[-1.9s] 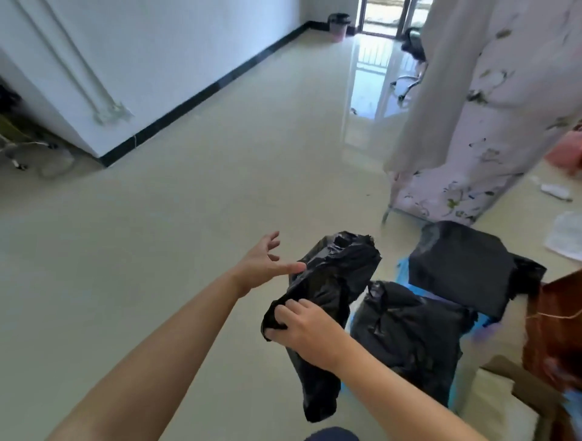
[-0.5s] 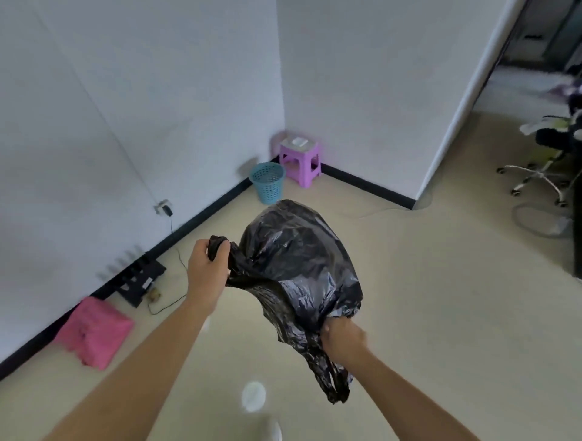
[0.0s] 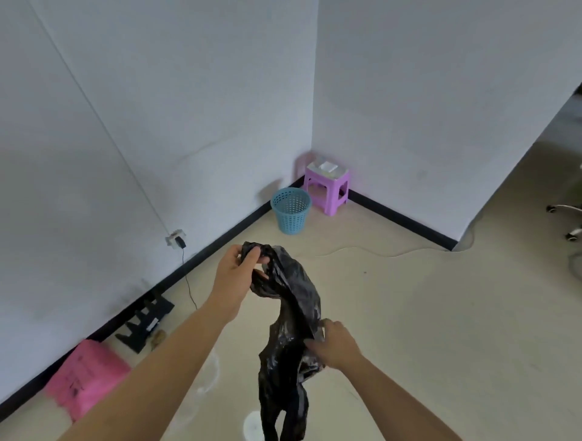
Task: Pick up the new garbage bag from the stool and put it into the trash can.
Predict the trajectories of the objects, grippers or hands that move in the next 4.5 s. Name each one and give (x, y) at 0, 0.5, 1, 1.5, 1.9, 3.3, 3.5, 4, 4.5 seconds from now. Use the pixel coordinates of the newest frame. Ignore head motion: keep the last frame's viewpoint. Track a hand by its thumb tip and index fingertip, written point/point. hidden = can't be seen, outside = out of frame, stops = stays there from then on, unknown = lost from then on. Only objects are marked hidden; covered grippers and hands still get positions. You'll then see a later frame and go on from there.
new black garbage bag: (291, 323) (294, 227) (289, 163) (280, 147) (289, 176) (288, 201) stops
left hand: (257, 250)/(258, 253) (278, 182)/(273, 163) (271, 152)/(272, 155) (269, 149)/(266, 145) (273, 183)/(275, 182) (277, 195)/(272, 191) (278, 194)/(278, 190) (280, 185)/(279, 189) (276, 186)/(275, 190)
right hand: (302, 340)/(316, 333) (319, 202)/(308, 200) (284, 151)/(297, 152) (296, 142)/(301, 147) (296, 172)/(299, 174) (312, 198)/(312, 196) (301, 198)/(306, 195) (305, 187)/(307, 192) (312, 192)/(315, 197)

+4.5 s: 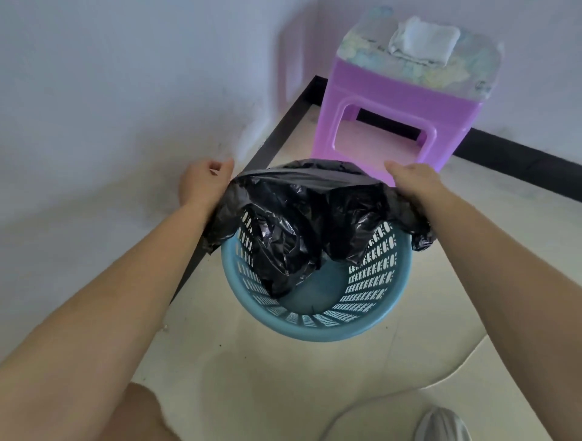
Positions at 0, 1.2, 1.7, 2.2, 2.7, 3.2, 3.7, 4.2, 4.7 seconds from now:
new black garbage bag: (311, 214) (320, 216) (333, 228) (327, 223) (339, 203) (343, 205) (354, 192) hidden hidden
left hand: (231, 161)/(232, 175) (249, 263)/(259, 261) (251, 215)/(217, 201) (249, 255)/(230, 200) (253, 236)/(237, 188) (250, 222)/(238, 177) (268, 200)/(234, 173) (292, 21)/outside unknown
right hand: (386, 164)/(393, 179) (378, 273)/(369, 267) (428, 239)/(455, 226) (317, 258)/(309, 242) (383, 240)/(377, 227) (394, 229)/(395, 194) (380, 215)/(407, 175) (532, 58)/outside unknown

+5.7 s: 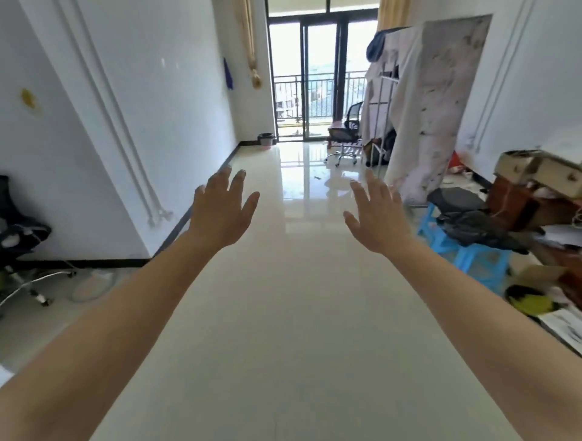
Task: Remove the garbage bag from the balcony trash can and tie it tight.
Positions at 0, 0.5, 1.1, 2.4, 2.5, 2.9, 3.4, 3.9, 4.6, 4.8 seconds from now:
left hand: (254, 195)/(239, 173) (321, 153)/(311, 139) (321, 112)/(314, 105) (296, 90)/(292, 87) (292, 88)/(288, 86) (276, 89)/(272, 86) (275, 87)/(272, 85) (266, 87)/(263, 86) (262, 86)/(259, 85) (259, 87)/(257, 86)
right hand: (347, 212)/(356, 181) (377, 165)/(383, 146) (352, 122)/(356, 110) (310, 93)/(312, 87) (306, 92)/(308, 87) (291, 94)/(292, 89) (286, 90)/(287, 87) (275, 91)/(276, 88) (269, 89)/(271, 87) (266, 90)/(268, 87)

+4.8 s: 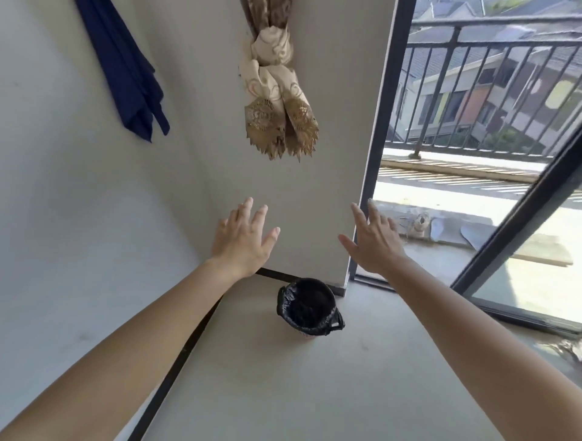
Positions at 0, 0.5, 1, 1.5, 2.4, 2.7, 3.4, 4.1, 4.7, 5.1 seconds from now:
left hand: (274, 227)/(261, 204) (276, 216)/(269, 209) (288, 285)/(281, 286) (284, 288)/(291, 296) (318, 284)/(318, 283) (309, 273)/(310, 269) (294, 278)/(289, 269) (298, 274)/(299, 275) (303, 277)/(303, 278) (296, 271)/(298, 276)
right hand: (341, 235)/(356, 203) (322, 234)/(337, 217) (334, 302)/(351, 298) (324, 304)/(327, 308) (326, 300)/(328, 298) (329, 282)/(334, 284) (324, 299)/(342, 291) (315, 288)/(320, 287) (313, 295)/(313, 290) (325, 289)/(324, 297)

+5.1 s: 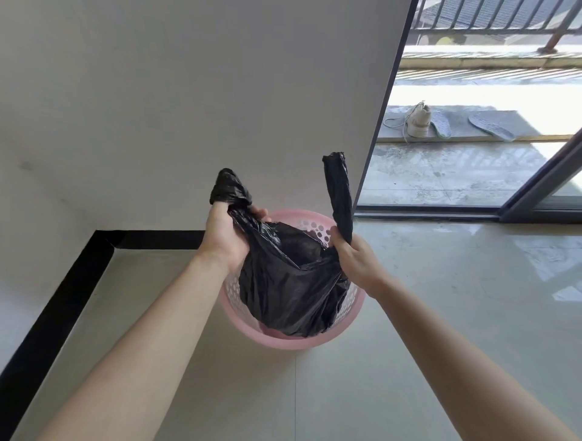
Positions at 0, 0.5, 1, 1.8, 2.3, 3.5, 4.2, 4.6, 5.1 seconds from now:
used black garbage bag: (291, 275) (292, 279) (293, 286) (294, 289) (293, 288) (297, 290) (298, 289) (299, 286) (300, 275)
left hand: (241, 191)/(250, 204) (273, 195)/(277, 223) (303, 251)/(298, 251) (296, 231)/(306, 256) (272, 222)/(280, 225) (279, 233)/(278, 225) (277, 246)/(270, 233) (279, 232)/(291, 230) (220, 247)/(219, 238)
right hand: (333, 228)/(334, 250) (317, 235)/(324, 257) (310, 249)/(326, 258) (332, 217)/(332, 219) (325, 273)/(318, 268) (304, 264)/(309, 275) (305, 250)/(300, 243) (328, 219)/(318, 216) (395, 251)/(388, 241)

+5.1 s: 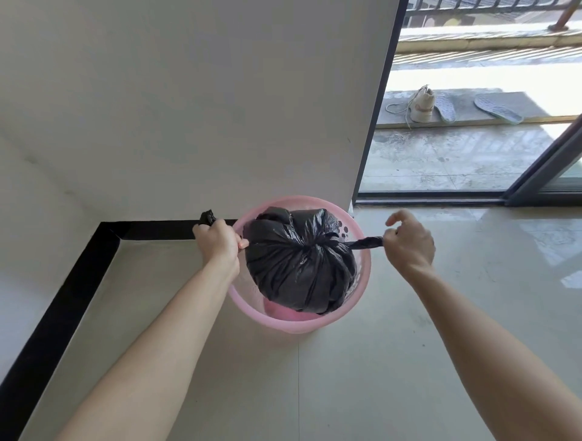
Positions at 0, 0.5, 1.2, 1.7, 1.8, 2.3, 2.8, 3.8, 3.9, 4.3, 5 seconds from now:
used black garbage bag: (300, 259) (302, 265) (300, 267) (305, 267) (304, 267) (304, 269) (297, 271) (309, 279) (309, 276) (318, 269) (302, 252)
left hand: (220, 232)/(219, 223) (261, 184)/(271, 185) (245, 184)/(260, 205) (288, 218)/(286, 227) (284, 204)/(285, 206) (273, 216)/(277, 224) (275, 202)/(271, 211) (306, 220)/(314, 244) (298, 215)/(316, 241) (299, 218)/(311, 228) (296, 240)/(285, 228)
right hand: (395, 234)/(388, 224) (330, 212)/(343, 182) (336, 212)/(331, 224) (327, 214)/(326, 229) (330, 210)/(322, 228) (323, 216)/(325, 231) (301, 242)/(313, 249) (329, 198)/(326, 208) (341, 187)/(342, 196) (344, 195)/(356, 193) (327, 224)/(322, 215)

